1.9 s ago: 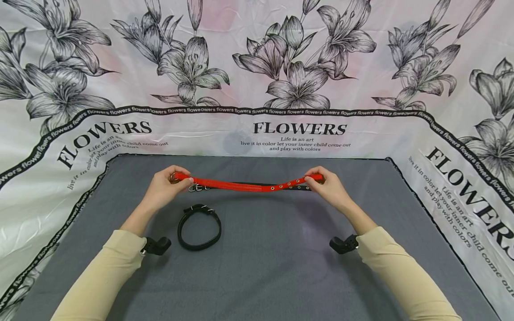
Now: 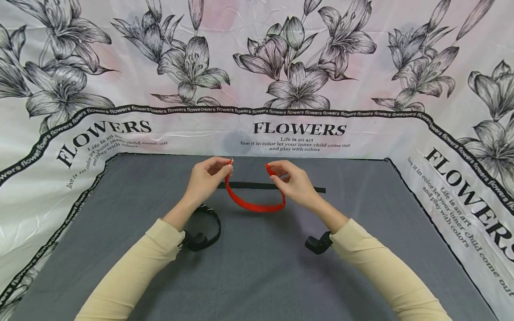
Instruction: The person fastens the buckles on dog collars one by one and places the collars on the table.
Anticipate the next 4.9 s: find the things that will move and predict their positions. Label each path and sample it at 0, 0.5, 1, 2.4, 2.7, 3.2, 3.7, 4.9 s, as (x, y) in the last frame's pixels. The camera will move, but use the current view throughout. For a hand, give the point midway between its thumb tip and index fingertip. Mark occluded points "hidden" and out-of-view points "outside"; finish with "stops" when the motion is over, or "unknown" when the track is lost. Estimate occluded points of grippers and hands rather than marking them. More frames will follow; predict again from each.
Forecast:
left hand: (236, 165) (246, 168) (255, 176) stops
right hand: (273, 172) (265, 176) (264, 179) (265, 181) (264, 182) (266, 182) (263, 178) (260, 180)

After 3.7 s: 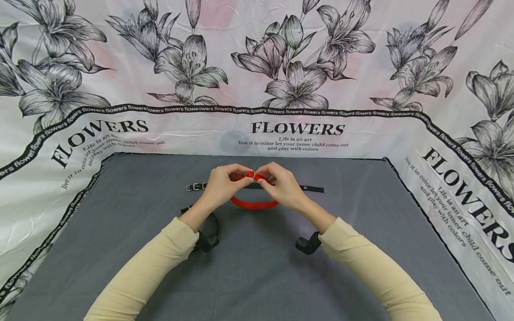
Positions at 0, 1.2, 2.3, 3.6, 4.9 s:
red dog collar: (253, 206) (253, 215) (249, 215) (247, 214) (239, 216)

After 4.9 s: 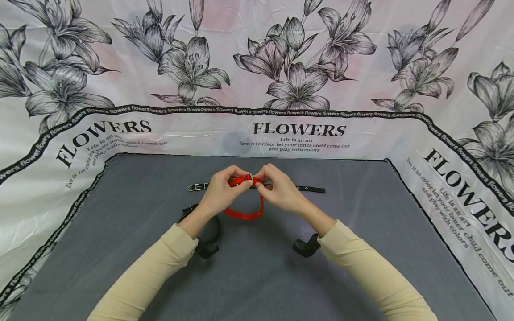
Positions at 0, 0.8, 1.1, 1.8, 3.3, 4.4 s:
left hand: (254, 180) (250, 172) (247, 169) (238, 159) (249, 166) (257, 179)

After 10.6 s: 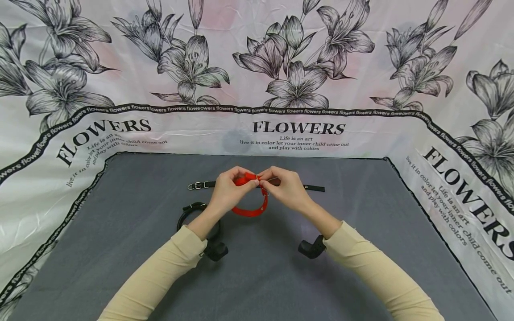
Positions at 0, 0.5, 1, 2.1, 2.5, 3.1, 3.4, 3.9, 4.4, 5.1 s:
red dog collar: (245, 213) (243, 213) (243, 208) (252, 217) (255, 224) (256, 236) stops
left hand: (260, 179) (257, 177) (251, 170) (247, 179) (249, 191) (249, 203) (250, 205) (248, 198) (237, 182) (225, 178)
right hand: (264, 182) (264, 180) (265, 185) (273, 186) (275, 194) (275, 206) (275, 209) (277, 201) (286, 185) (300, 181)

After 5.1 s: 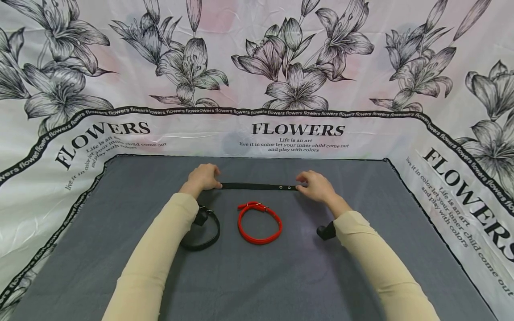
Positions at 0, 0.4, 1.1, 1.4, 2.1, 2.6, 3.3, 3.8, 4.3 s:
left hand: (225, 180) (216, 187) (210, 190) (209, 188) (207, 180) (203, 175) (202, 172) (205, 163) (206, 156)
right hand: (300, 183) (306, 186) (309, 189) (309, 187) (309, 179) (314, 175) (312, 170) (305, 162) (297, 162)

